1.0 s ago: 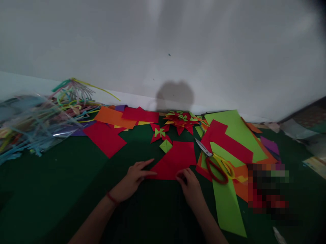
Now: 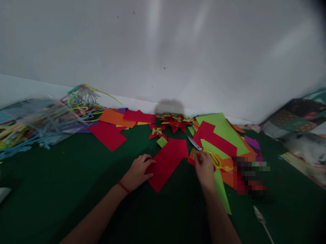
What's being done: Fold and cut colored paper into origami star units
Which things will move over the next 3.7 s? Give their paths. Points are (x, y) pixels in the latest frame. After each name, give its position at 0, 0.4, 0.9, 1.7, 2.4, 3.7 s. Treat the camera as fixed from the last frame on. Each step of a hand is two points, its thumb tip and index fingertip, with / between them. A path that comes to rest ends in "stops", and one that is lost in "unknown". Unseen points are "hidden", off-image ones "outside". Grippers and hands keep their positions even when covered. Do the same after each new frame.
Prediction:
red paper sheet: (163, 167) (162, 168) (164, 173) (168, 160) (161, 116) (171, 127)
scissors with red and yellow handles: (202, 152) (202, 152) (207, 153) (201, 152) (175, 161) (178, 161)
left hand: (153, 173)/(157, 163) (152, 173)/(157, 161) (152, 163)/(156, 159) (150, 156)/(150, 159) (146, 121)/(148, 132) (158, 130)/(157, 142)
right hand: (195, 157)/(193, 153) (203, 158)/(207, 153) (196, 153)/(197, 156) (193, 154)/(197, 157) (172, 161)/(166, 170) (174, 161)/(170, 171)

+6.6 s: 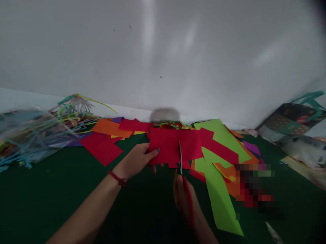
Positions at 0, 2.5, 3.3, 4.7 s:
red paper sheet: (172, 145) (167, 156) (174, 164) (168, 161)
scissors with red and yellow handles: (180, 173) hidden (198, 167) (199, 167)
left hand: (161, 151)/(161, 160) (163, 158)/(160, 166) (170, 163)/(166, 167) (157, 163)/(162, 161)

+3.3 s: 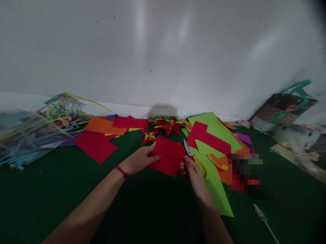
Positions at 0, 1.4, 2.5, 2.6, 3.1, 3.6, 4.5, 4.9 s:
red paper sheet: (167, 156) (160, 154) (160, 155) (158, 166) (158, 177) (157, 178) (163, 184) (160, 176)
left hand: (162, 155)/(160, 160) (148, 156)/(153, 153) (152, 157)/(154, 150) (148, 168)/(152, 158) (165, 209)/(163, 182) (160, 207)/(154, 182) (159, 204)/(161, 185) (162, 201)/(161, 181)
right hand: (186, 158)/(180, 161) (167, 149)/(170, 154) (167, 158)/(169, 155) (166, 167)/(168, 164) (165, 179)/(165, 173) (168, 179)/(169, 181) (169, 181)/(170, 173) (167, 177)/(167, 168)

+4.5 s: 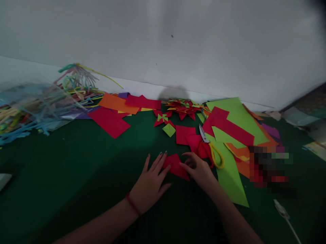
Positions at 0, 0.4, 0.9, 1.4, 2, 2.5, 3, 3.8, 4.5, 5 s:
red paper sheet: (175, 165) (172, 158) (168, 157) (171, 160) (165, 162) (165, 159) (165, 160) (165, 160) (165, 160) (168, 158)
left hand: (170, 182)/(173, 166) (173, 181)/(174, 162) (159, 165)/(167, 162) (157, 167)/(166, 160) (154, 167)/(160, 163) (159, 160)/(160, 158) (159, 161)/(161, 160) (151, 163)/(161, 161) (156, 162)/(160, 156) (161, 164)/(164, 156)
right hand: (181, 163)/(182, 156) (180, 159)/(180, 151) (184, 160)/(181, 145) (178, 166)/(174, 165) (172, 168)/(168, 167) (170, 158)/(172, 160) (170, 157)/(171, 158) (173, 160)/(170, 161) (172, 162)/(174, 147) (174, 158)/(175, 149)

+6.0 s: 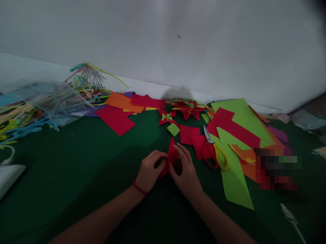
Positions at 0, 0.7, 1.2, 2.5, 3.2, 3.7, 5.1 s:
red paper sheet: (171, 156) (172, 162) (171, 157) (171, 157) (170, 158) (170, 158) (174, 156)
left hand: (164, 160)/(169, 158) (166, 166)/(169, 166) (166, 160)/(167, 160) (165, 158)/(168, 156) (156, 157)/(162, 156) (155, 156)/(161, 156) (168, 159)/(164, 153)
right hand: (172, 164)/(175, 147) (177, 162)/(175, 157) (177, 162)/(178, 163) (175, 161)/(178, 158) (183, 162)/(183, 161) (184, 160)/(184, 158) (178, 157)/(183, 157)

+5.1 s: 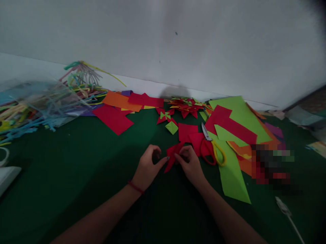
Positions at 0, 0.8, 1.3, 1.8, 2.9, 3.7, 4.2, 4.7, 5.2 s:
red paper sheet: (173, 154) (168, 155) (167, 146) (169, 143) (172, 144) (171, 144) (172, 144) (174, 143) (175, 143)
left hand: (167, 157)/(163, 151) (167, 148)/(167, 149) (173, 149)/(171, 148) (171, 148)/(172, 145) (172, 148)/(173, 149) stops
right hand: (177, 154)/(181, 154) (178, 160)/(170, 157) (175, 154)/(173, 153) (174, 148)/(177, 140) (179, 145)/(178, 148) (178, 146)/(177, 149) (175, 148)/(176, 149) (178, 146)/(182, 150) (179, 145)/(182, 149)

